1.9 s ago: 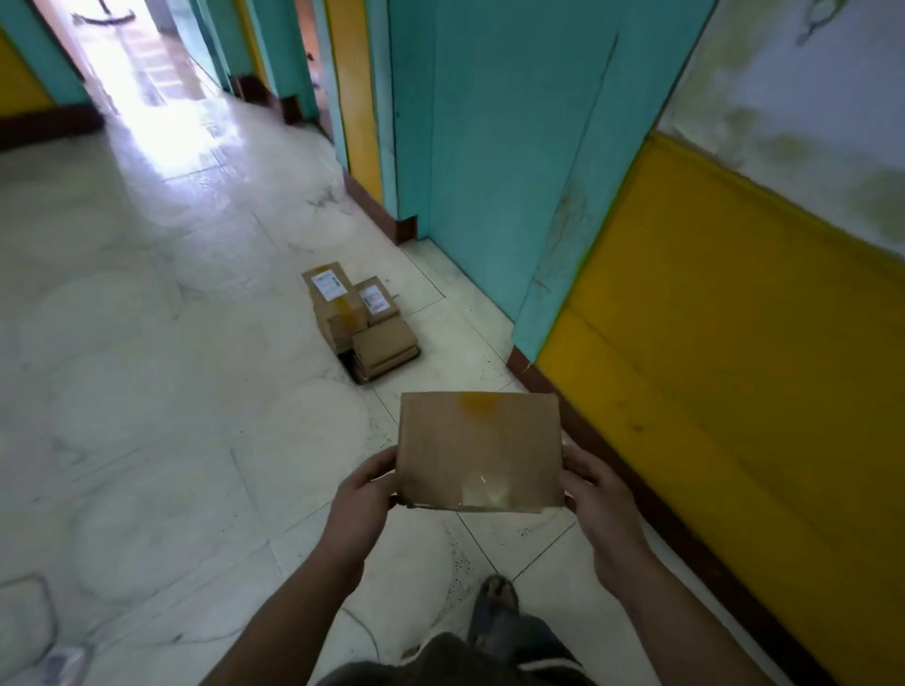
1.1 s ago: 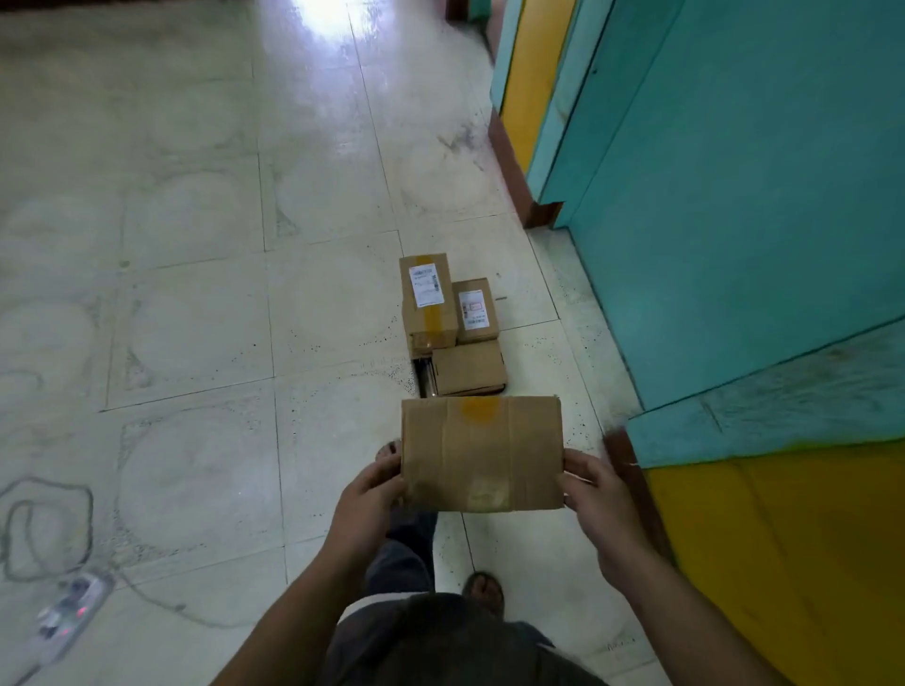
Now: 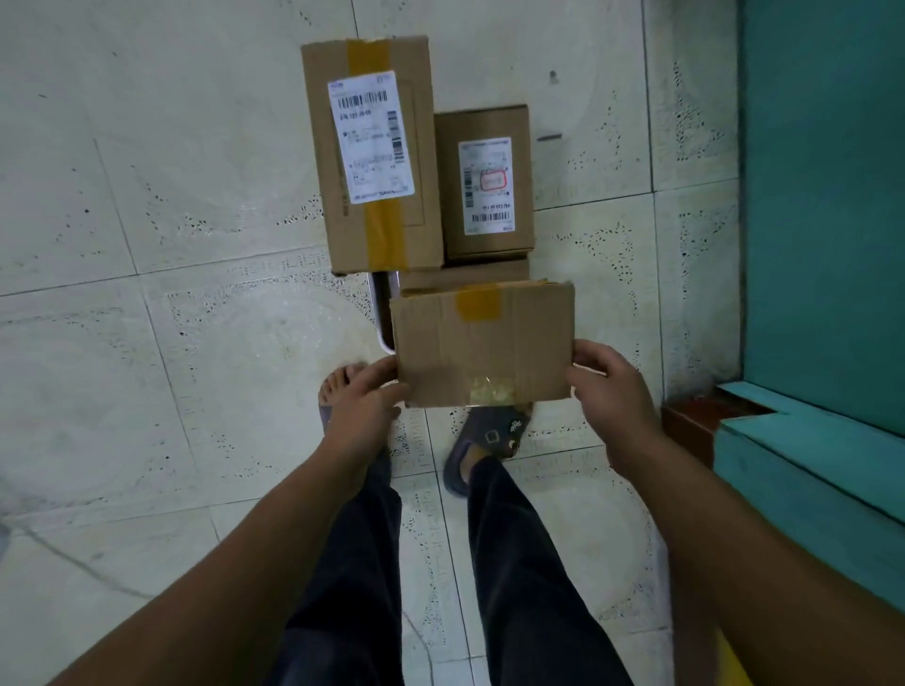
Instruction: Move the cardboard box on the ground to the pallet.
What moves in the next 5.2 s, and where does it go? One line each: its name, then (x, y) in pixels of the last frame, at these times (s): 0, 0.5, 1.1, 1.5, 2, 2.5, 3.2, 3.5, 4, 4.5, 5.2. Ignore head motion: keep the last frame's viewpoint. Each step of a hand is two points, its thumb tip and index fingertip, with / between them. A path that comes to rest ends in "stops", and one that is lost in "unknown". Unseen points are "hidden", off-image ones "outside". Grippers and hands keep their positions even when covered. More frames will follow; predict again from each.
cardboard box with yellow and clear tape: (484, 344) (466, 322) (459, 321) (471, 312) stops
left hand: (404, 394)/(414, 360) (401, 363)/(400, 333) (394, 354)/(385, 331) (366, 378)/(365, 346) unknown
right hand: (566, 362)/(564, 340) (536, 333)/(533, 312) (529, 337)/(534, 314) (545, 352)/(544, 322) (761, 599)/(721, 453) unknown

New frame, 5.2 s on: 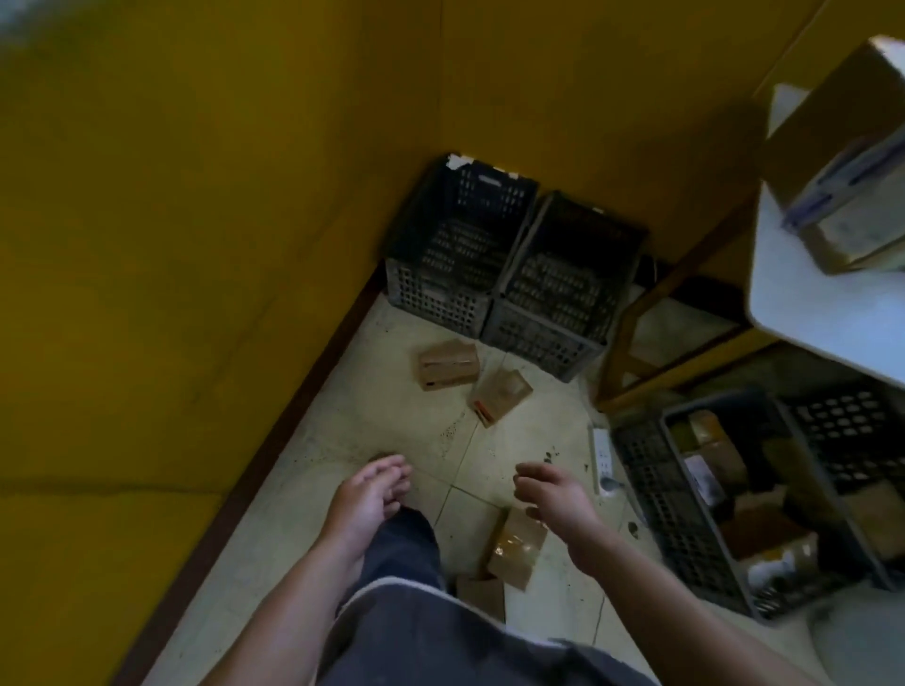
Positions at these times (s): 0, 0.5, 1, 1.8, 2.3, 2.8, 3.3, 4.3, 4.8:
cardboard box with red-cornered white label: (448, 365) (448, 365) (448, 365) (451, 358) (435, 321) (377, 318) (58, 651) hidden hidden
left hand: (394, 466)/(406, 455) (393, 355)/(400, 353) (432, 369)/(422, 368) (428, 359)/(430, 350) (408, 329)/(394, 320) (361, 350)/(362, 350) outside unknown
right hand: (516, 483)/(513, 465) (475, 360)/(473, 358) (483, 363)/(485, 363) (480, 348)/(471, 348) (482, 291)/(475, 288) (433, 251)/(426, 273) (74, 512)/(109, 538) unknown

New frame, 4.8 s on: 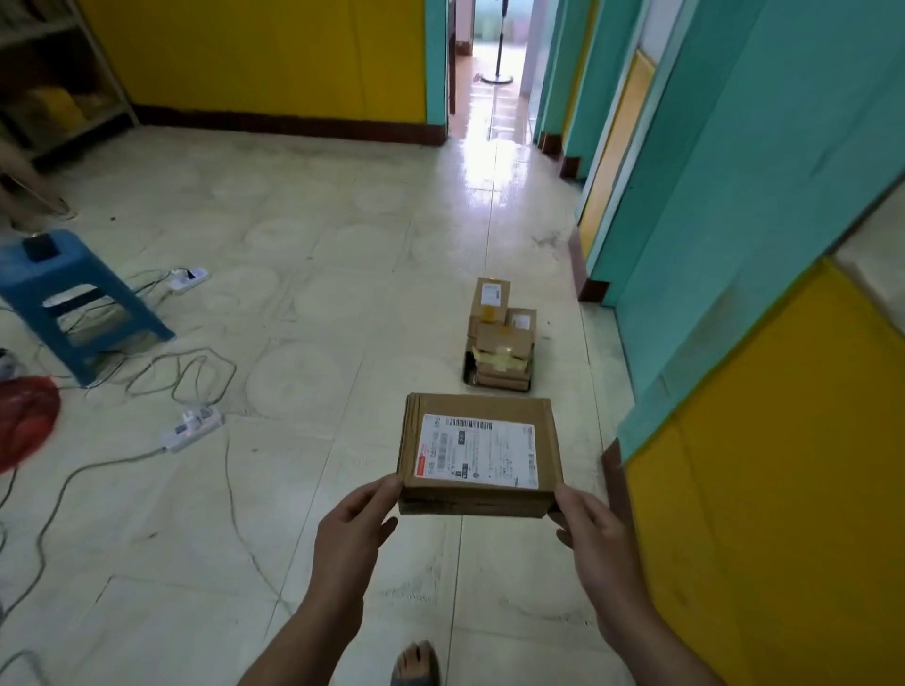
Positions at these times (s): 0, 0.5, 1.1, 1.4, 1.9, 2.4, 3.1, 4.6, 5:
cardboard box with red-cornered white label: (478, 454) (442, 262) (408, 166) (423, 152) (485, 150) (520, 158) (532, 250) (518, 292) (518, 292)
left hand: (395, 477)/(402, 472) (392, 265)/(396, 271) (372, 165)/(376, 172) (392, 147)/(397, 156) (461, 140)/(464, 143) (503, 151)/(507, 149) (519, 236)/(528, 239) (515, 272)/(520, 276) (511, 239)/(515, 240)
right hand: (559, 482)/(544, 487) (492, 280)/(481, 286) (439, 177)/(434, 179) (442, 164)/(434, 165) (492, 167)/(489, 169) (515, 172)/(514, 168) (521, 263)/(524, 265) (508, 294)/(510, 300) (503, 258)/(506, 265)

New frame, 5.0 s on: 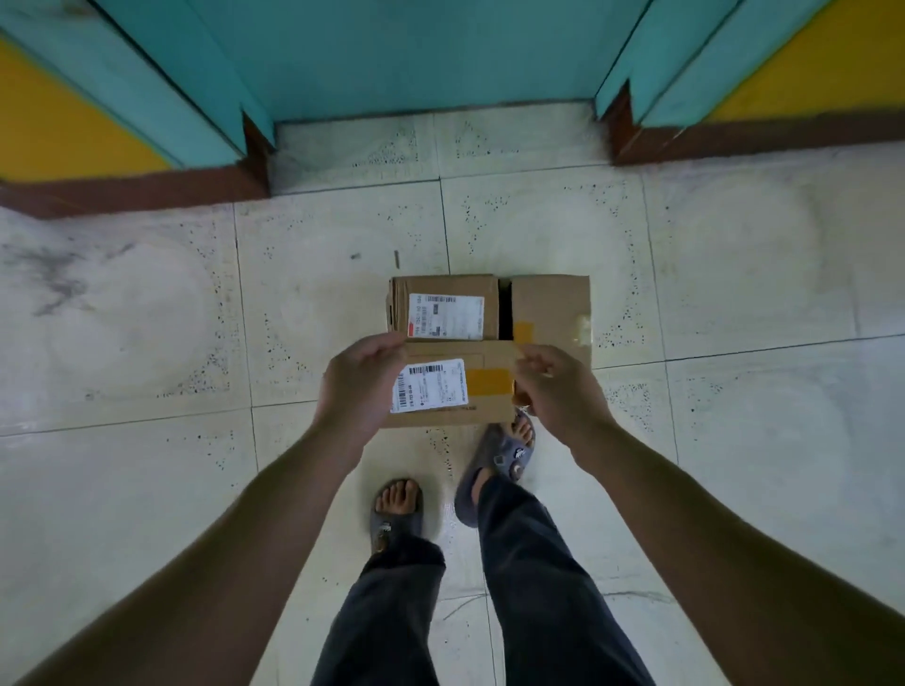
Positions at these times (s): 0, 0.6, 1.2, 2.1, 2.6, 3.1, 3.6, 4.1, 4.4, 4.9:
left hand: (403, 348)/(411, 331) (640, 600)/(697, 552) unknown
right hand: (518, 360)/(511, 347) outside unknown

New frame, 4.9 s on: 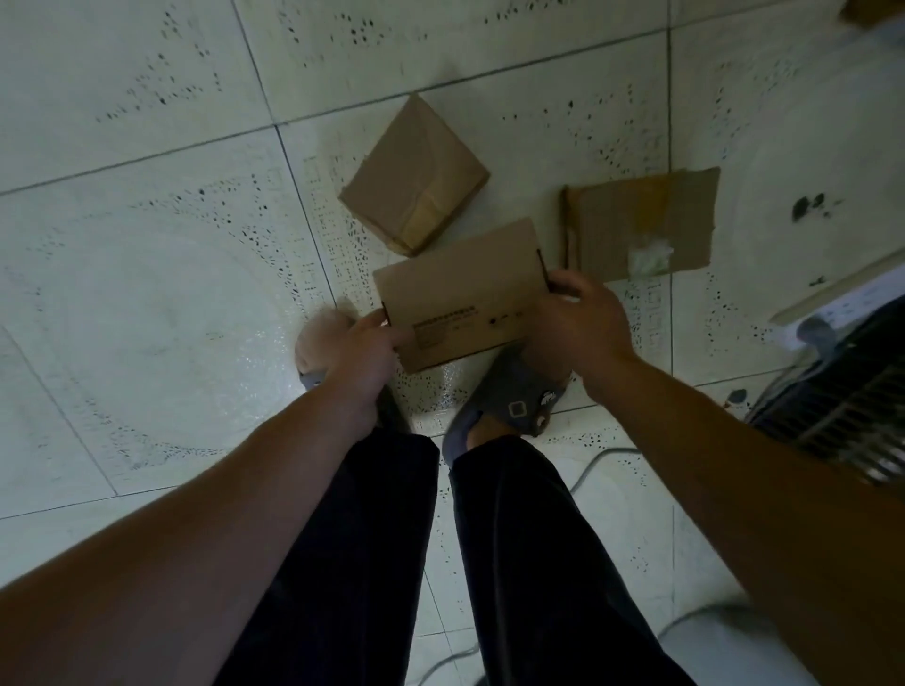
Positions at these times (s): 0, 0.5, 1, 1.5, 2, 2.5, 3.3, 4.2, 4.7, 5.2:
flat cardboard box with black printed text: (464, 294) (397, 230) hidden hidden hidden hidden hidden hidden outside outside
left hand: (419, 328)/(417, 314) (72, 357)/(83, 202) unknown
right hand: (536, 290)/(536, 269) (720, 308)/(689, 188) unknown

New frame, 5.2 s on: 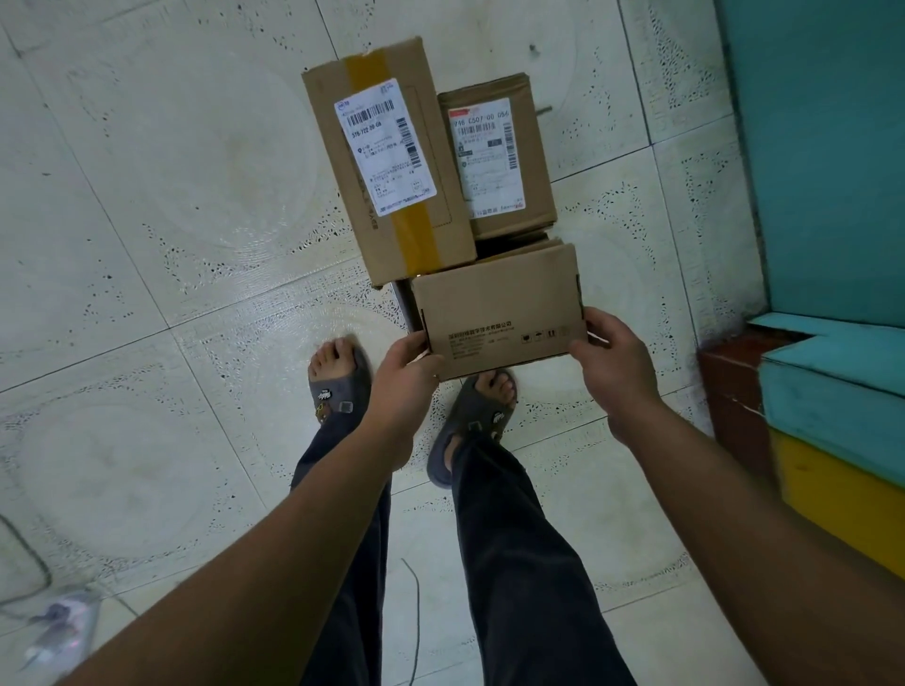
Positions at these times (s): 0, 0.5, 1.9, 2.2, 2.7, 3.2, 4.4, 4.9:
flat cardboard box with black printed text: (499, 311) (502, 333) (502, 333) (502, 333) hidden hidden hidden hidden
left hand: (440, 365)/(437, 334) (417, 356)/(415, 335) unknown
right hand: (575, 338)/(573, 307) (578, 333)/(594, 305) unknown

